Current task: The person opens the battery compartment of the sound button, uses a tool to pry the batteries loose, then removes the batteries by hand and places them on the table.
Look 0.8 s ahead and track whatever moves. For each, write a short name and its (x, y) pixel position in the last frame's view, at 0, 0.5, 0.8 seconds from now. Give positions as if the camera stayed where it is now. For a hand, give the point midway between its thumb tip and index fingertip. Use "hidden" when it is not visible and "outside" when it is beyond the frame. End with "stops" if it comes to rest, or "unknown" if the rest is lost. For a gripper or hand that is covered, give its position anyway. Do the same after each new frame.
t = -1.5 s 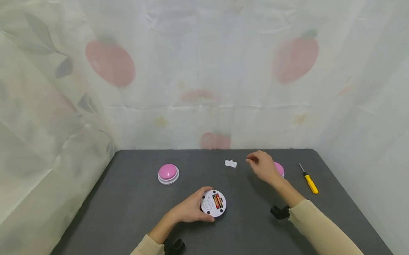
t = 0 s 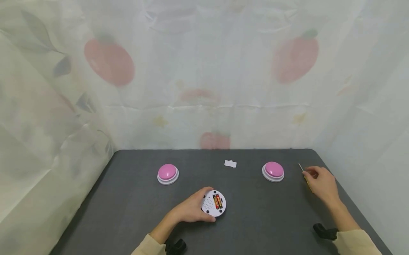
right hand: (302, 173) (308, 181) (308, 182)

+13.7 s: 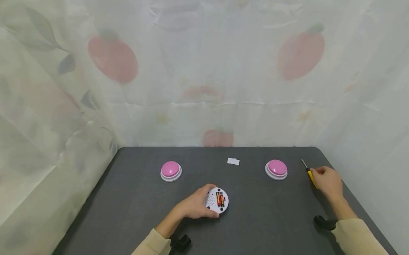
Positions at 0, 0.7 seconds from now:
right hand: (312, 172) (299, 161)

